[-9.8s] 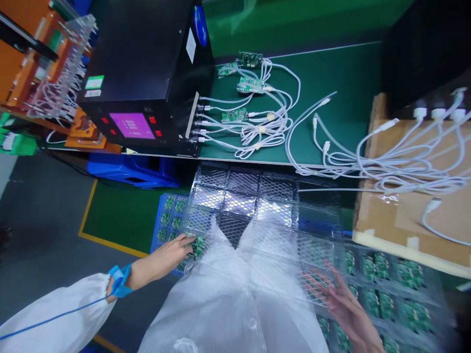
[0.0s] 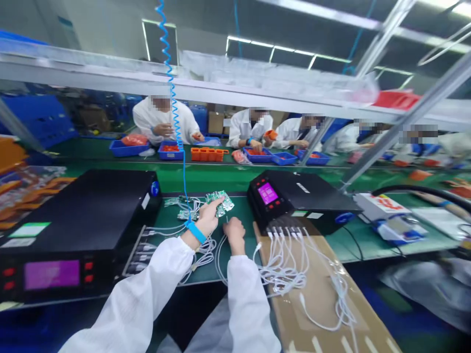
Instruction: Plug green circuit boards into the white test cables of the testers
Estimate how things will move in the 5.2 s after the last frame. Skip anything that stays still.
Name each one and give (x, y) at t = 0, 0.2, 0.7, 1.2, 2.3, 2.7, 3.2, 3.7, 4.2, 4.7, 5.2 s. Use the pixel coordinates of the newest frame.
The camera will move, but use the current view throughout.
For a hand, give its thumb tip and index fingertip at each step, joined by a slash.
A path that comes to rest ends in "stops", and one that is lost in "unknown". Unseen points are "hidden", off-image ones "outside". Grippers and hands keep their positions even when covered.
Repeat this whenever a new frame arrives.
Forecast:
bunch of green circuit boards: (219, 203) (222, 198) (224, 195) (224, 197) (226, 199) (226, 200) (226, 200) (228, 202) (228, 202) (225, 200) (234, 204)
white test cable: (219, 257) (219, 254) (224, 250) (228, 252) (228, 254) (229, 254) (229, 255) (229, 257) (227, 257) (223, 254) (222, 255)
left hand: (223, 200)/(218, 198) (230, 193)/(224, 192) (232, 192)/(229, 192) (233, 193)/(230, 194) (236, 196)/(231, 196) (236, 198)/(231, 198) (236, 198)/(231, 198) (240, 201)/(232, 202) (240, 201)/(233, 200) (238, 199)/(229, 198) (249, 211)/(243, 206)
right hand: (226, 225)/(229, 224) (229, 226)/(230, 220) (226, 212)/(224, 214) (233, 211)/(226, 216) (237, 214)/(232, 211) (237, 215)/(232, 211) (237, 215)/(233, 211) (238, 216)/(233, 214) (235, 217)/(237, 218) (239, 226)/(237, 219) (251, 208)/(246, 206)

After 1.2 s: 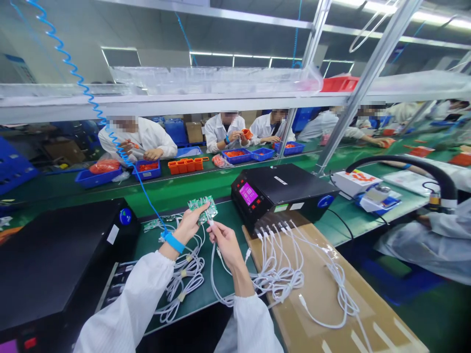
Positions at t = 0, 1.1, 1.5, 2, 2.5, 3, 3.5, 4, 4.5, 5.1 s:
bunch of green circuit boards: (203, 209) (205, 211) (206, 211) (206, 212) (207, 213) (206, 214) (204, 212) (213, 214) (214, 217) (218, 220)
white test cable: (213, 272) (215, 272) (216, 272) (216, 273) (216, 275) (215, 276) (210, 273) (207, 277) (207, 279) (205, 281)
left hand: (212, 203)/(209, 204) (214, 205)/(210, 206) (215, 207)/(211, 208) (215, 207)/(211, 208) (218, 210)/(212, 212) (218, 210)/(212, 210) (216, 208)/(209, 209) (229, 219)/(223, 214) (229, 219)/(223, 214) (224, 219)/(225, 216)
right hand: (211, 223)/(206, 229) (217, 225)/(214, 222) (217, 226)/(214, 222) (217, 226)/(215, 222) (218, 227)/(216, 225) (217, 229)/(221, 227) (223, 237)/(221, 229) (230, 216)/(225, 214) stops

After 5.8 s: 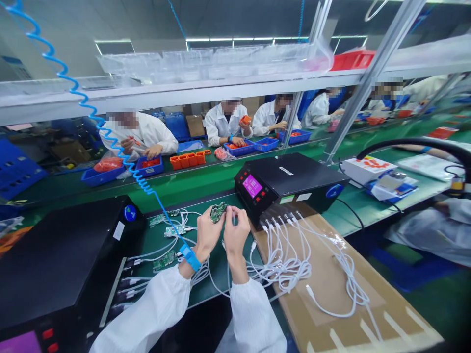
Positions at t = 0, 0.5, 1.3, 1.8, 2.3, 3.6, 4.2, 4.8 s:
bunch of green circuit boards: (218, 212) (217, 210) (226, 215) (227, 207) (222, 208) stops
white test cable: (210, 275) (211, 268) (213, 271) (212, 261) stops
left hand: (226, 212)/(224, 211) (225, 209)/(219, 207) (232, 215)/(230, 214) (231, 211)/(228, 206) (228, 207)/(225, 207) (239, 207)/(234, 205) (238, 207)/(234, 207) (235, 204)/(229, 203)
right hand: (231, 208)/(227, 210) (220, 231)/(232, 217) (239, 213)/(235, 213) (240, 222)/(233, 221) (234, 249)/(226, 243) (235, 235)/(232, 234) (233, 235)/(229, 233) (237, 231)/(235, 231)

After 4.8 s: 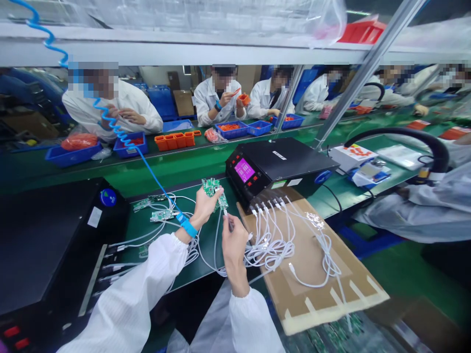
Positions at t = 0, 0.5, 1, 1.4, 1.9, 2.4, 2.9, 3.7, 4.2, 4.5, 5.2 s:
bunch of green circuit boards: (213, 189) (215, 194) (214, 194) (227, 203) (230, 204) (231, 206) (234, 206) (231, 206) (225, 203) (219, 201) (221, 209)
white test cable: (216, 250) (216, 251) (215, 250) (216, 262) (218, 262) (218, 263) (219, 264) (218, 267) (215, 262) (215, 259) hidden
left hand: (226, 188)/(220, 187) (226, 191)/(221, 192) (227, 194)/(219, 191) (239, 204)/(232, 199) (241, 205)/(235, 201) (240, 207)/(236, 202) (242, 207)/(240, 203) (237, 207)/(236, 206) (232, 203)/(229, 200) (229, 202)/(226, 201) (232, 210)/(230, 210)
right hand: (227, 215)/(224, 214) (226, 215)/(223, 215) (231, 215)/(228, 209) (245, 209)/(245, 203) (248, 209)/(245, 206) (246, 208)/(243, 207) (247, 208)/(245, 206) (242, 208)/(239, 208) (240, 204)/(239, 205) (236, 211)/(234, 210) (237, 264)/(234, 251)

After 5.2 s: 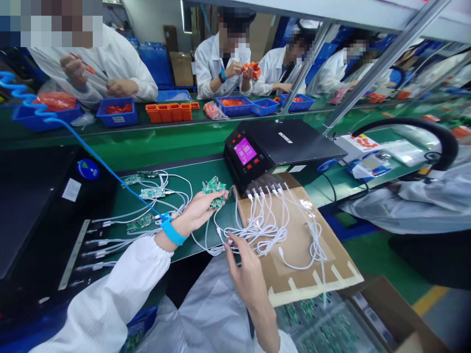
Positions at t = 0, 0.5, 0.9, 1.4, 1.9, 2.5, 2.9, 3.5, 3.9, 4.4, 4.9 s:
bunch of green circuit boards: (216, 191) (214, 193) (213, 193) (214, 196) (215, 200) (217, 203) (216, 204) (217, 206) (216, 206) (218, 207) (219, 208)
white test cable: (223, 238) (222, 239) (222, 237) (227, 235) (233, 239) stops
left hand: (227, 193)/(225, 193) (226, 195)/(225, 195) (223, 193)/(227, 195) (226, 194)/(222, 198) (229, 200)/(219, 204) (229, 202)/(221, 208) (229, 202)/(221, 208) (231, 203)/(221, 207) (230, 204)/(222, 207) (229, 204)/(220, 215) (230, 206)/(224, 211)

